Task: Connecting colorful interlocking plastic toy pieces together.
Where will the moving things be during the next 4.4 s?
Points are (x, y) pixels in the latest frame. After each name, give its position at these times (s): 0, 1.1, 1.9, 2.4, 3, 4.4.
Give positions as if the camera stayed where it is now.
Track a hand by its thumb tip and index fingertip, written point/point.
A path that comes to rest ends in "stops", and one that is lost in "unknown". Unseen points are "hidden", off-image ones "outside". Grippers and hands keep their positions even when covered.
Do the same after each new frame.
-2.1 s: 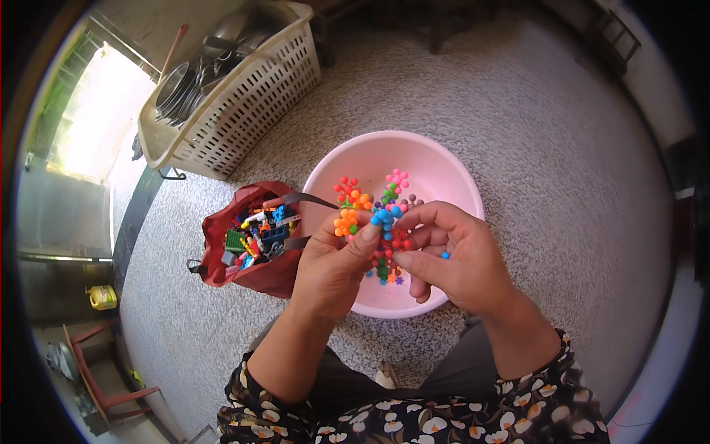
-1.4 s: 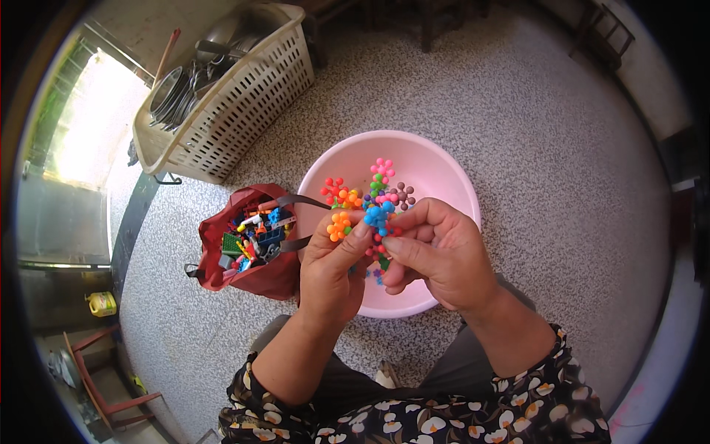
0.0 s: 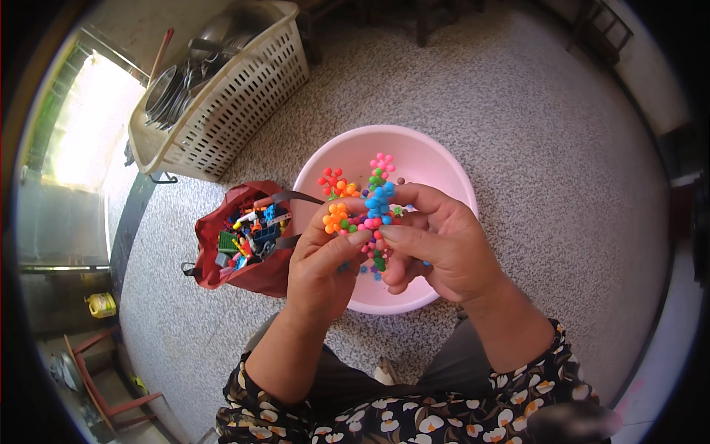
multicolored interlocking toy structure: (364, 209) (358, 220) (358, 224) (359, 222) (362, 217) (383, 236)
small cluster of blue toy pieces: (379, 201) (429, 237) (409, 249) (409, 248) (385, 243) (343, 219)
blue flower-shaped toy piece: (427, 262) hidden (446, 262) (445, 265) hidden (462, 174)
left hand: (356, 231)/(360, 197) (371, 256)/(357, 226) (378, 266)/(367, 239) (375, 259)/(370, 236) (356, 258)/(348, 231) (338, 250)/(355, 205)
right hand: (392, 230)/(377, 202) (408, 256)/(412, 219) (401, 270)/(407, 232) (404, 258)/(408, 234) (389, 257)/(397, 238) (467, 172)/(449, 163)

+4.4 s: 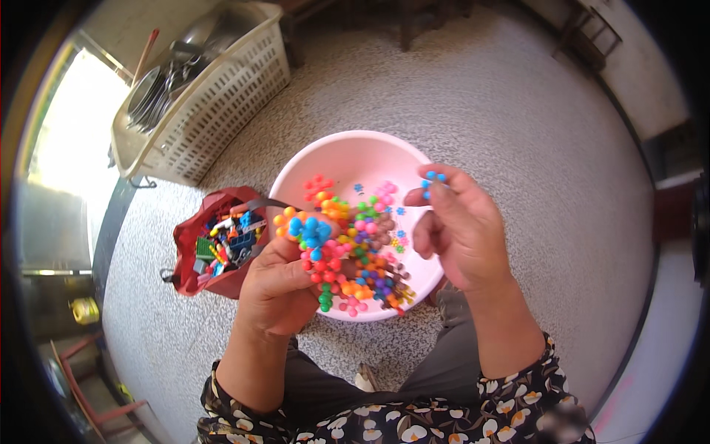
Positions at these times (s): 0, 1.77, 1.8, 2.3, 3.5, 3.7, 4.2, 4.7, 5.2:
multicolored interlocking toy structure: (349, 250) (363, 301) (363, 301) (352, 293) (350, 283) (350, 281) (349, 276) (349, 272) (351, 269)
small cluster of blue toy pieces: (309, 233) (366, 367) (367, 365) (374, 350) (383, 321) (382, 320) (384, 313) (383, 306) (385, 302)
blue flower-shaped toy piece: (433, 184) (452, 262) (451, 264) (422, 282) (393, 273) (385, 275) (389, 268) (380, 263) (380, 261)
left hand: (304, 265)/(322, 218) (336, 350)/(357, 268) (335, 348)/(357, 265) (339, 341)/(357, 256) (346, 323)/(359, 243) (354, 316)/(357, 246) (350, 313)/(356, 247) (359, 305)/(350, 246) (358, 301)/(350, 244)
right hand: (437, 182)/(419, 173) (445, 275)/(448, 241) (441, 280)/(447, 245) (408, 292)/(421, 270) (405, 276)/(396, 258) (402, 278)/(390, 262) (409, 266)/(394, 255) (406, 263)/(390, 252) (401, 257)/(391, 245)

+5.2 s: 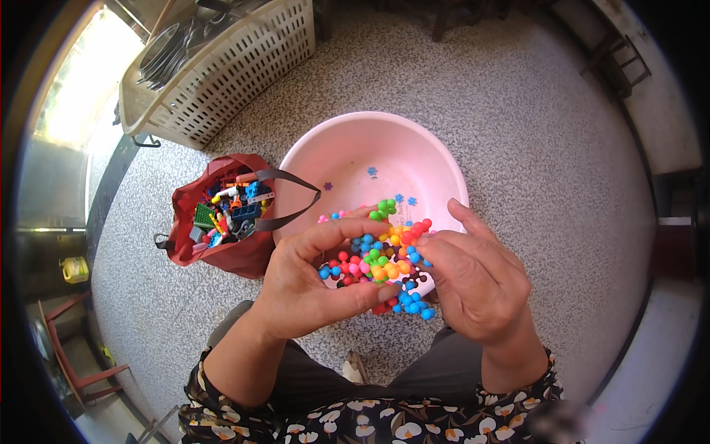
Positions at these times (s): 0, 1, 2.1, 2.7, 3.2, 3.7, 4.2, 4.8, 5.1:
multicolored interlocking toy structure: (379, 261) (380, 257) (378, 258) (288, 186) (211, 196) (183, 245) (229, 222) (303, 293) (316, 286)
small cluster of blue toy pieces: (412, 302) (411, 298) (407, 302) (291, 192) (161, 235) (133, 296) (170, 265) (240, 352) (246, 358)
blue flower-shaped toy piece: (416, 256) (412, 252) (404, 253) (284, 138) (163, 160) (123, 221) (186, 185) (282, 264) (290, 271)
green flower-shaped toy piece: hidden hidden hidden (404, 238) (404, 238) hidden hidden hidden (392, 195)
left hand: (383, 297)/(381, 232) (381, 289)/(382, 229) (382, 286)/(386, 235) (263, 187)/(273, 153) (147, 232)/(173, 181) (121, 282)/(145, 228) (150, 234)/(187, 195) (204, 292)/(264, 186) (226, 326)/(287, 195)
right hand: (437, 255)/(433, 242) (430, 258)/(425, 237) (426, 260)/(415, 236) (441, 195)/(443, 177) (416, 243)/(415, 236) (404, 240)/(400, 236) (381, 250)/(382, 251) (405, 192)/(398, 194) (384, 202)/(374, 196)

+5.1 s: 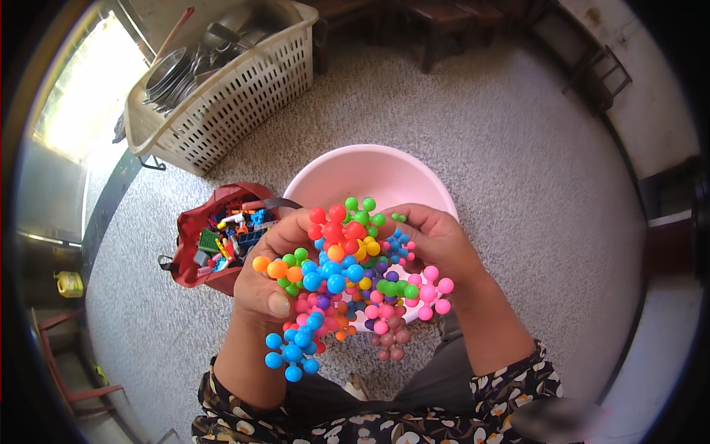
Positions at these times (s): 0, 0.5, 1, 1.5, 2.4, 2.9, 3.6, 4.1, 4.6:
multicolored interlocking toy structure: (353, 284) (373, 273) (352, 254) (365, 244) (341, 211) (309, 231) (330, 275) (335, 272) (343, 261)
small cluster of blue toy pieces: (293, 349) (312, 330) (276, 273) (339, 274) (279, 187) (215, 222) (247, 296) (256, 291) (263, 274)
blue flower-shaped toy piece: (332, 273) (358, 247) (342, 198) (385, 190) (353, 137) (282, 181) (338, 281) (348, 274) (359, 249)
green flower-shaped toy piece: (398, 219) (443, 211) (435, 215) (425, 218) (427, 228) (426, 222) (422, 218) (421, 213) (456, 215)
left hand: (271, 324)/(330, 214) (306, 284)/(349, 195) (291, 233)/(332, 217) (292, 270)/(336, 207) (290, 289)/(351, 193) (266, 244)/(306, 220) (296, 256)/(334, 218) (317, 264)/(340, 217) (354, 269)/(357, 217)
right hand: (391, 225)/(381, 221) (443, 216)/(434, 209) (437, 219)/(430, 210) (429, 217)/(422, 210) (434, 219)/(427, 213) (432, 221)/(425, 214) (425, 223)/(419, 216) (423, 221)/(415, 214) (461, 216)/(445, 202)

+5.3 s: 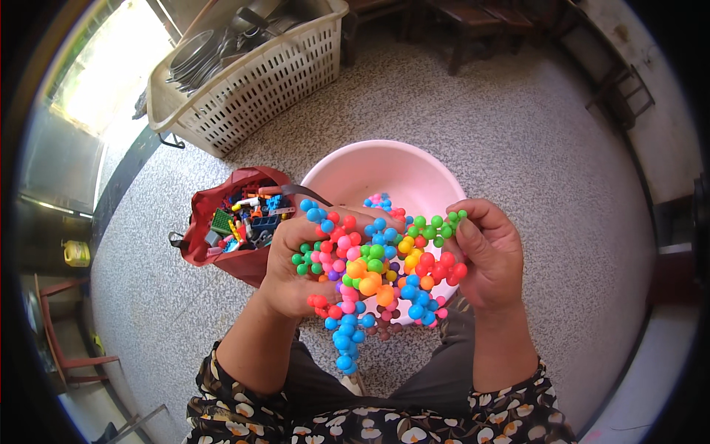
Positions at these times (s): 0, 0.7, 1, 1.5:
multicolored interlocking toy structure: (372, 269) (384, 260) (394, 261) (392, 238)
small cluster of blue toy pieces: (348, 337) (336, 290) (378, 311) (404, 300)
blue flower-shaped toy piece: (420, 299) (418, 265) (446, 272) (433, 226)
green flower-shaped toy piece: (456, 219) (496, 224) (500, 225) (507, 267)
left hand: (355, 299)/(370, 233) (380, 289)/(378, 181) (392, 292)/(383, 184) (383, 293)/(363, 186)
right hand: (461, 221)/(452, 209) (505, 230)/(489, 211) (507, 231)/(492, 211) (499, 277)/(515, 251)

